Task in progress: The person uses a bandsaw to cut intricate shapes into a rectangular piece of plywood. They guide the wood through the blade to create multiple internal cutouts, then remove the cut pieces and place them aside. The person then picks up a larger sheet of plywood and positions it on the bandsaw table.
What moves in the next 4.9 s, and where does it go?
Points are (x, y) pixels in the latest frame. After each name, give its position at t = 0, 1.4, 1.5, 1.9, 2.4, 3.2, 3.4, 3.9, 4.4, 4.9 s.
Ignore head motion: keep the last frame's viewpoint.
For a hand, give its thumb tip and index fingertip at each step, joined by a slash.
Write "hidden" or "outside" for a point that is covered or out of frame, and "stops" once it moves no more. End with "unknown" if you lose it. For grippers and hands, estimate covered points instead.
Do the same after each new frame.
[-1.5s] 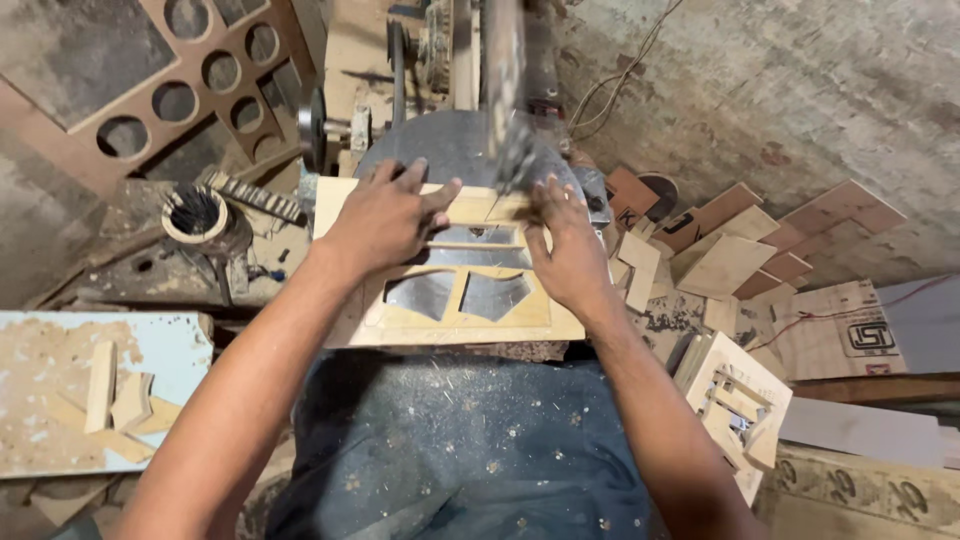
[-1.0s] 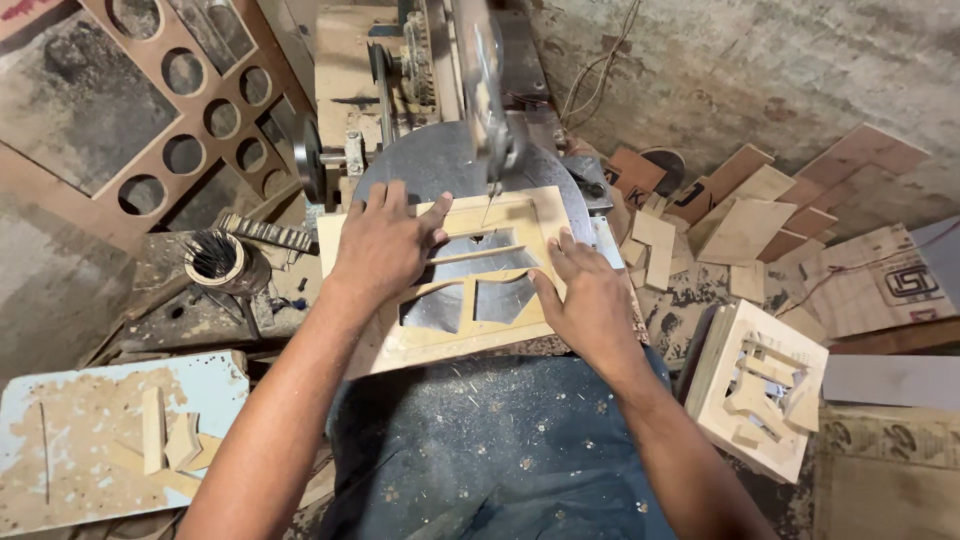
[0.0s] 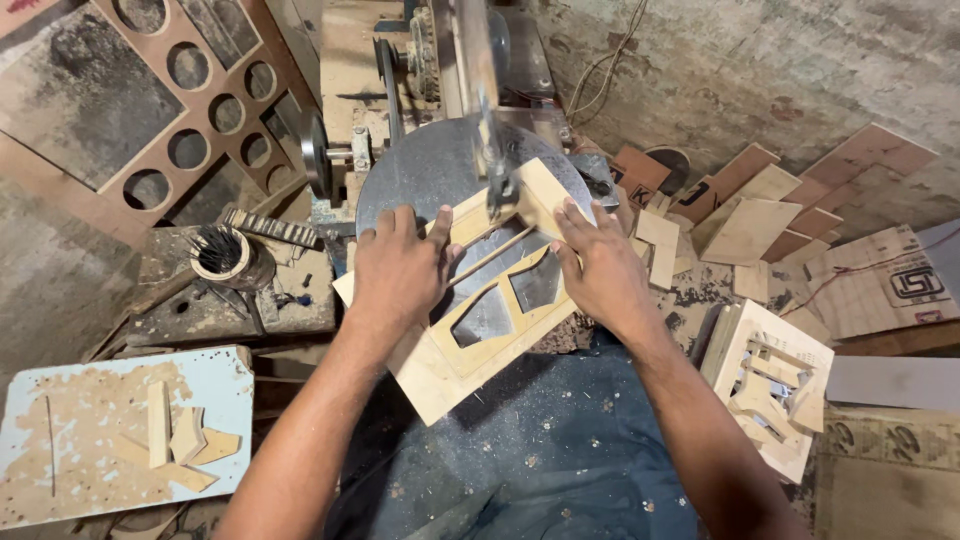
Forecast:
plywood panel with yellow template and cutouts: (477, 285) (503, 248) (499, 251) (499, 244) (503, 232) (513, 232) (519, 231) (519, 235) (487, 240) (454, 241)
left hand: (458, 249)/(443, 211) (441, 249)/(421, 185) (438, 250)/(418, 189) (434, 243)/(411, 176) (421, 233)/(395, 150) (422, 232)/(393, 142) (427, 232)/(399, 142) (431, 231)/(403, 147) (412, 237)/(391, 164) (376, 232)/(359, 161)
right hand: (555, 246)/(558, 213) (590, 283)/(605, 242) (576, 305)/(594, 263) (551, 307)/(591, 250) (565, 313)/(617, 243) (578, 320)/(637, 246) (582, 320)/(643, 247) (577, 317)/(638, 245) (541, 310)/(596, 251) (507, 314)/(565, 250)

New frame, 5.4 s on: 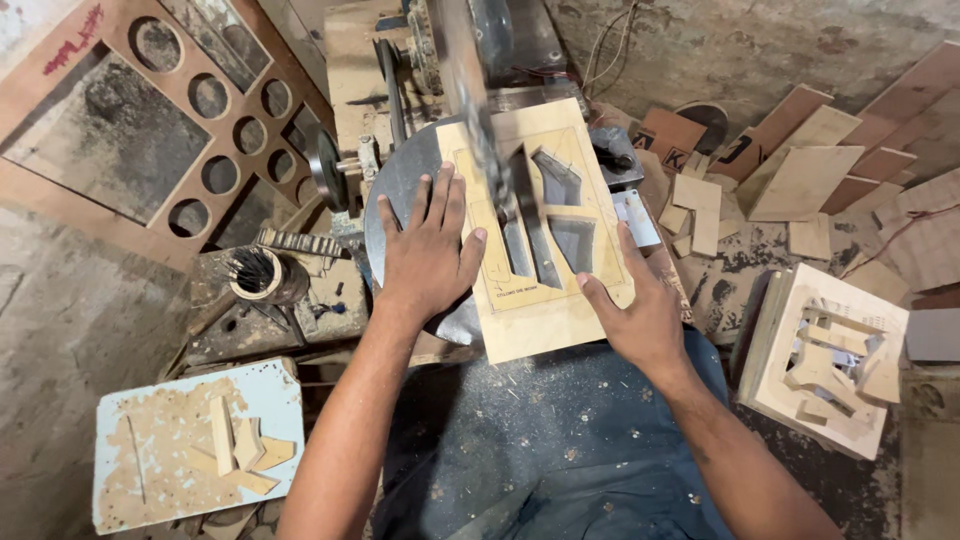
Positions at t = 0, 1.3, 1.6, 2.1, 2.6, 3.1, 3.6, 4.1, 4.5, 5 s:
plywood panel with yellow template and cutouts: (535, 229) (498, 215) (498, 213) (498, 207) (503, 201) (505, 194) (503, 189) (498, 186) (495, 184) (492, 180)
left hand: (476, 232)/(452, 178) (436, 214)/(414, 160) (438, 213)/(417, 160) (442, 208)/(421, 157) (449, 202)/(432, 155) (451, 194)/(434, 149) (447, 189)/(431, 144) (443, 187)/(428, 142) (441, 183)/(425, 137) (440, 181)/(422, 135)
right hand: (583, 279)/(622, 223) (544, 267)/(587, 212) (544, 264)/(588, 211) (543, 258)/(586, 207) (546, 251)/(602, 200) (535, 242)/(578, 205) (531, 238)/(575, 201) (526, 234)/(569, 198) (525, 232)/(563, 197) (525, 227)/(560, 196)

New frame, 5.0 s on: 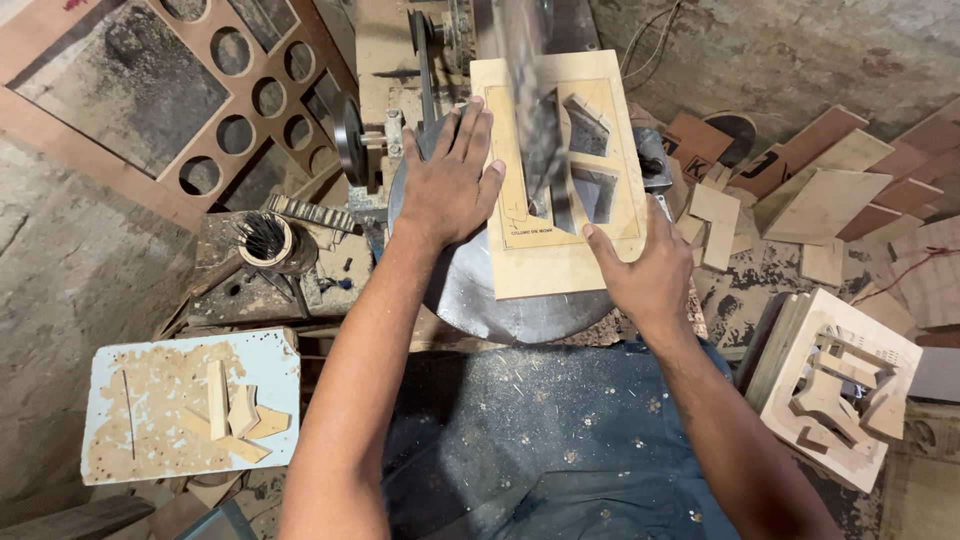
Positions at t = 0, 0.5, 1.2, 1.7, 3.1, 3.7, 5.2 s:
plywood panel with yellow template and cutouts: (557, 171) (551, 170) (521, 155) (488, 159) (461, 196) (466, 205) (476, 218)
left hand: (495, 166)/(480, 112) (487, 168)/(470, 115) (469, 189)/(423, 145) (461, 242)/(403, 193) (452, 282)/(455, 257) (460, 290)/(463, 268) (491, 307)/(489, 279)
right hand: (590, 229)/(633, 198) (594, 284)/(635, 231) (537, 287)/(578, 219) (557, 249)/(579, 200) (576, 194)/(578, 177) (575, 202)/(576, 188) (556, 233)/(569, 210)

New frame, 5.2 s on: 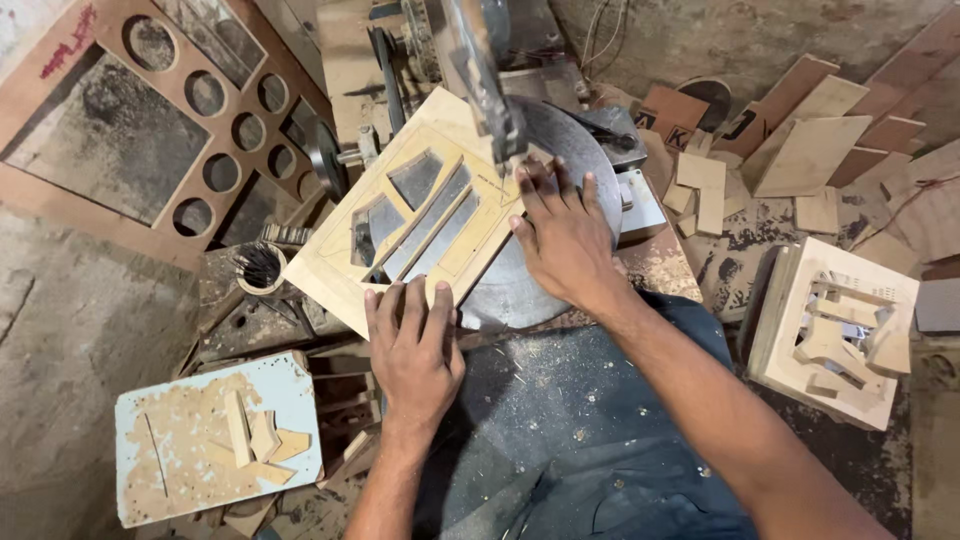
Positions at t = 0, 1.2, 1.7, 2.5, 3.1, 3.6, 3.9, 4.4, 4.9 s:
plywood panel with yellow template and cutouts: (420, 218) (443, 253) (451, 271) (438, 262) (444, 252) (445, 252) (434, 252) (422, 246) (418, 243)
left hand: (450, 315)/(442, 284) (486, 388)/(491, 311) (498, 363)/(508, 309) (491, 347)/(497, 291) (496, 341)/(504, 285) (495, 335)/(502, 281) (488, 334)/(495, 282) (456, 332)/(478, 278) (459, 320)/(473, 272)
right hand: (515, 220)/(527, 193) (527, 207)/(526, 183) (519, 198)/(507, 166) (500, 187)/(495, 162) (508, 185)/(502, 167) (502, 184)/(504, 167) (489, 182)/(486, 150) (478, 176)/(473, 152) (475, 178)/(471, 147)

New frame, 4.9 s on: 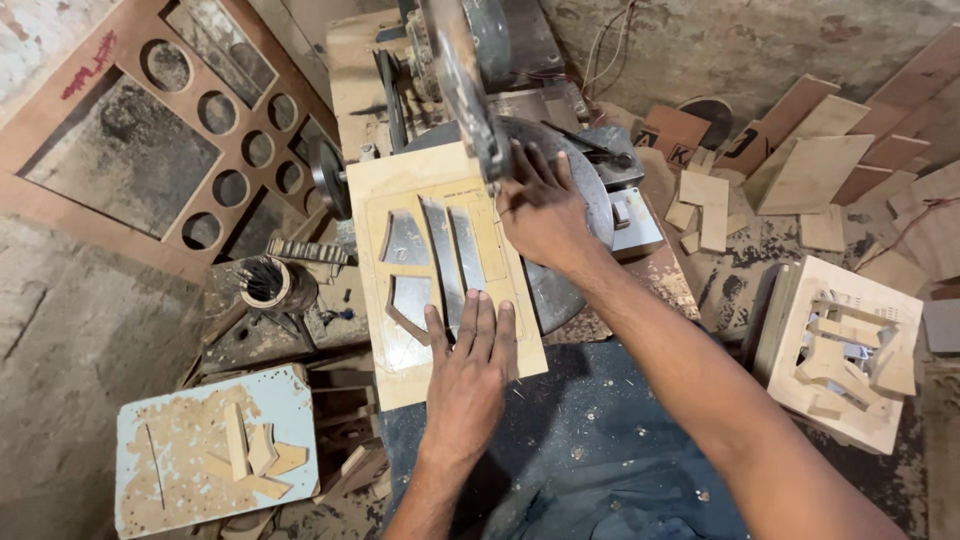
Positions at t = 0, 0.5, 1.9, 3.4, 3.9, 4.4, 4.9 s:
plywood panel with yellow template and cutouts: (439, 270) (442, 268) (429, 262) (417, 279) (439, 271) (439, 258) (429, 241)
left hand: (484, 357)/(501, 304) (480, 354)/(501, 302) (464, 341)/(493, 269) (464, 378)/(488, 285) (488, 376)/(505, 279) (486, 360)/(509, 281) (583, 383)/(523, 284)
right hand: (501, 201)/(497, 166) (500, 200)/(497, 170) (489, 202)/(481, 157) (608, 217)/(616, 202) (586, 329)/(583, 319) (493, 286)/(506, 266) (604, 332)/(614, 314)

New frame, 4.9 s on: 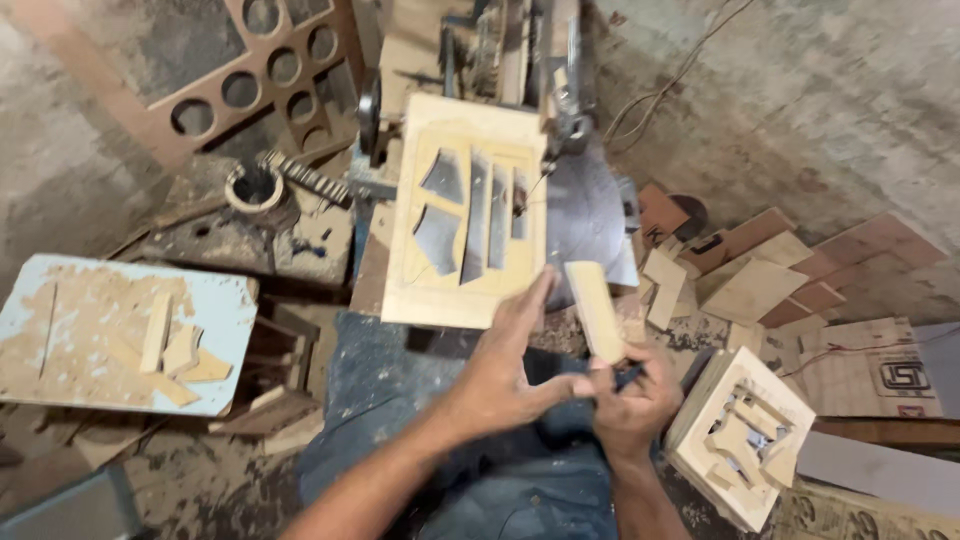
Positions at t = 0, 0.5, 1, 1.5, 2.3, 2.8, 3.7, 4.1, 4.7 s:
plywood panel with yellow template and cutouts: (468, 210) (479, 220) (479, 220) (451, 202) (546, 184) (537, 185) (528, 178) stops
small narrow plywood cutout strip: (594, 310) (203, 358) (177, 327) stops
left hand: (588, 390)/(558, 279) (207, 369)/(182, 345) (425, 386)/(423, 380) (478, 339)/(471, 289) (507, 297)/(493, 233) (500, 304)/(487, 249) (507, 293)/(482, 227) (514, 288)/(478, 222) (522, 287)/(481, 224)
right hand: (600, 355)/(614, 341) (599, 393)/(606, 382) (605, 346)/(614, 354) (537, 189)/(550, 147) (602, 307)/(602, 301) (581, 289)/(591, 266) (523, 257)/(529, 218) (527, 258)/(528, 225) (529, 253)/(534, 230)

